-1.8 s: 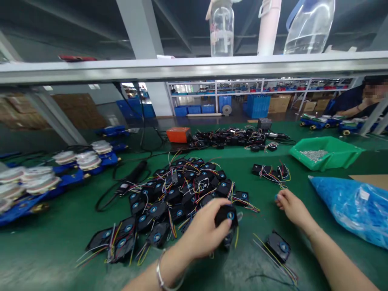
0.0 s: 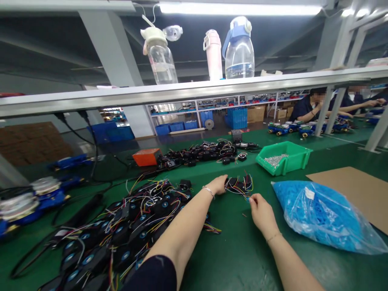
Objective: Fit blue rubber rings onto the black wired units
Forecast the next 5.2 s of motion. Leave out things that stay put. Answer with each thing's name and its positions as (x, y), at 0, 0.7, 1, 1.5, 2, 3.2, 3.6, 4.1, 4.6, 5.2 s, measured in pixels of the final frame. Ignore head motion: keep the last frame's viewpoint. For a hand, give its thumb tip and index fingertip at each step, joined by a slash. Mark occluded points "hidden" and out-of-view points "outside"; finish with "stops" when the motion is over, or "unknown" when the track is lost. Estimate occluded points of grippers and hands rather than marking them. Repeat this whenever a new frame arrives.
black wired unit: (228, 183) (219, 266) (218, 278) (222, 279) (224, 277) (204, 255) (184, 196) hidden hidden hidden
black wired unit: (238, 186) (238, 186) (238, 186) (238, 186) (238, 186) (238, 186) (238, 186) (233, 183) (224, 247) (217, 248)
blue rubber ring: (249, 199) (222, 232) (207, 268) (207, 264) (210, 266) hidden hidden hidden hidden hidden
blue rubber ring: hidden hidden hidden hidden (214, 253) (253, 200) (256, 195) (250, 195) (239, 208) hidden
left hand: (230, 184)/(228, 178) (217, 287)/(222, 249) outside/(218, 257) (209, 269)/(216, 253) (210, 271)/(217, 252) (198, 239)/(208, 234) (192, 200)/(191, 190) (240, 181)/(239, 178) (219, 235)/(222, 229) (203, 236)/(211, 236)
right hand: (252, 200)/(251, 202) (225, 228)/(226, 232) (211, 264)/(211, 271) (212, 263)/(211, 269) (216, 252)/(216, 257) (255, 196)/(256, 198) (260, 192)/(258, 194) (254, 194)/(252, 197) (241, 207)/(240, 209) (219, 248)/(219, 254)

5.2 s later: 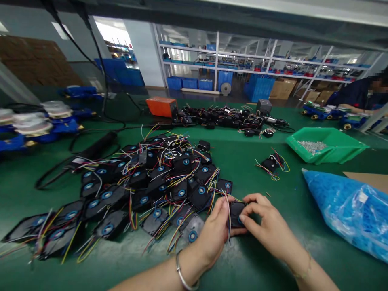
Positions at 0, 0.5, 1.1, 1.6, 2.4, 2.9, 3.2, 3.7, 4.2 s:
black wired unit: (236, 214) (239, 213) (234, 209) (170, 152) hidden hidden hidden hidden hidden
black wired unit: (268, 165) (268, 165) (268, 165) (268, 165) (272, 153) (262, 188) (252, 206) (248, 224) (250, 231)
black wired unit: (273, 160) (273, 160) (273, 160) (273, 160) (278, 152) (268, 186) (261, 205) (238, 206) (238, 206)
blue rubber ring: hidden hidden hidden hidden hidden hidden hidden (264, 195) (273, 198)
left hand: (228, 202)/(235, 204) (247, 222)/(237, 204) (240, 212)/(233, 195) (181, 157)/(171, 143) (279, 159)/(273, 150) (264, 196)/(269, 181) (258, 227)/(261, 203) (237, 213)/(252, 215) (233, 207)/(253, 217)
right hand: (244, 218)/(244, 223) (245, 218)/(242, 196) (287, 181)/(279, 180) (341, 199)/(336, 190) (342, 195)/(333, 192) (378, 205)/(370, 203) outside/(383, 200) (270, 195)/(265, 195) (279, 192)/(272, 187)

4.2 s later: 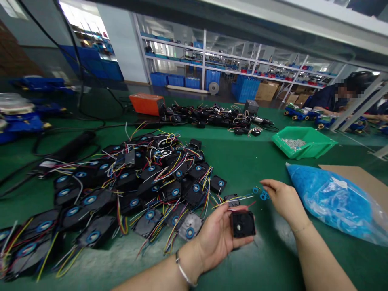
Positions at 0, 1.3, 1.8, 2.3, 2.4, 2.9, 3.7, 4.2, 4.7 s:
black wired unit: (243, 224) (242, 219) (242, 217) (216, 177) (203, 167) (200, 170) stops
black wired unit: (232, 201) (232, 201) (232, 201) (232, 201) (232, 201) (236, 209) (245, 224) (239, 215) (238, 212)
blue rubber ring: (263, 192) (239, 224) (226, 201) (213, 178) (199, 167) (201, 171) stops
blue rubber ring: hidden (271, 172) (271, 172) (271, 172) (271, 172) (271, 172) (267, 176) (269, 177) (263, 186)
left hand: (228, 202)/(246, 210) (227, 203)/(242, 200) (230, 206)/(244, 201) (207, 175)/(222, 172) (198, 168)/(210, 163) (210, 176)/(226, 173) (245, 238)/(246, 202) (241, 230)/(241, 202) (238, 225)/(240, 199)
right hand: (268, 186)/(262, 182) (243, 221)/(238, 218) (241, 220)/(236, 207) (256, 192)/(253, 186) (250, 200)/(246, 194) (237, 215)/(233, 188) (268, 175)/(269, 177) (268, 176)/(270, 174) (264, 187)/(261, 188)

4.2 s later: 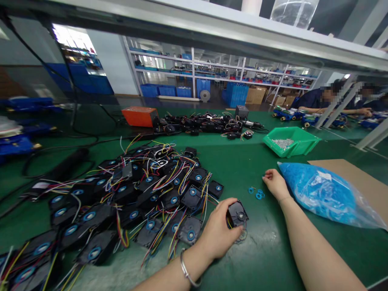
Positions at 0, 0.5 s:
blue rubber ring: (264, 177) (258, 186)
right hand: (263, 176)/(265, 175) (259, 187)/(257, 189)

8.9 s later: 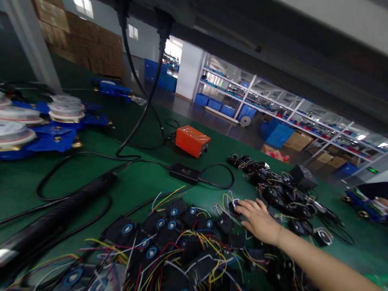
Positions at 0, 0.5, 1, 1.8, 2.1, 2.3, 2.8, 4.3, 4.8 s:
black wired unit: (235, 206) outside outside stops

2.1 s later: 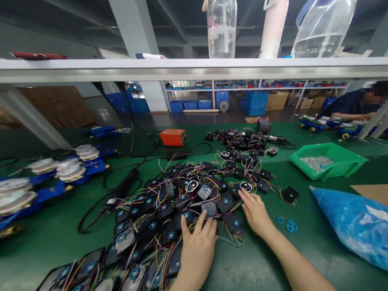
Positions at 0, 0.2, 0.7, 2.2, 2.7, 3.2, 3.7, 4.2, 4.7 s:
black wired unit: (290, 194) (290, 194) (290, 194) (290, 194) (290, 194) (290, 194) (290, 194) (290, 194) (300, 188)
black wired unit: (238, 192) (244, 198) (252, 207) (257, 278) (259, 271) (257, 270) (245, 268) (243, 217) hidden
blue rubber ring: hidden hidden hidden (293, 226) (293, 226) (293, 221) (293, 222) (304, 221) (319, 217)
left hand: (215, 233)/(221, 222) (223, 250)/(230, 237) (242, 251)/(246, 238) (254, 266)/(254, 264) (257, 262)/(257, 261) (254, 257)/(256, 257) (250, 258)/(251, 249) (285, 223)/(280, 211) (309, 197)/(305, 186)
right hand: (246, 205)/(239, 194) (249, 213)/(242, 208) (251, 213)/(247, 198) (261, 272)/(258, 273) (280, 244)/(274, 237) (296, 223)/(293, 222) (295, 225)/(297, 229) (309, 220)/(305, 222) (317, 218)/(309, 209)

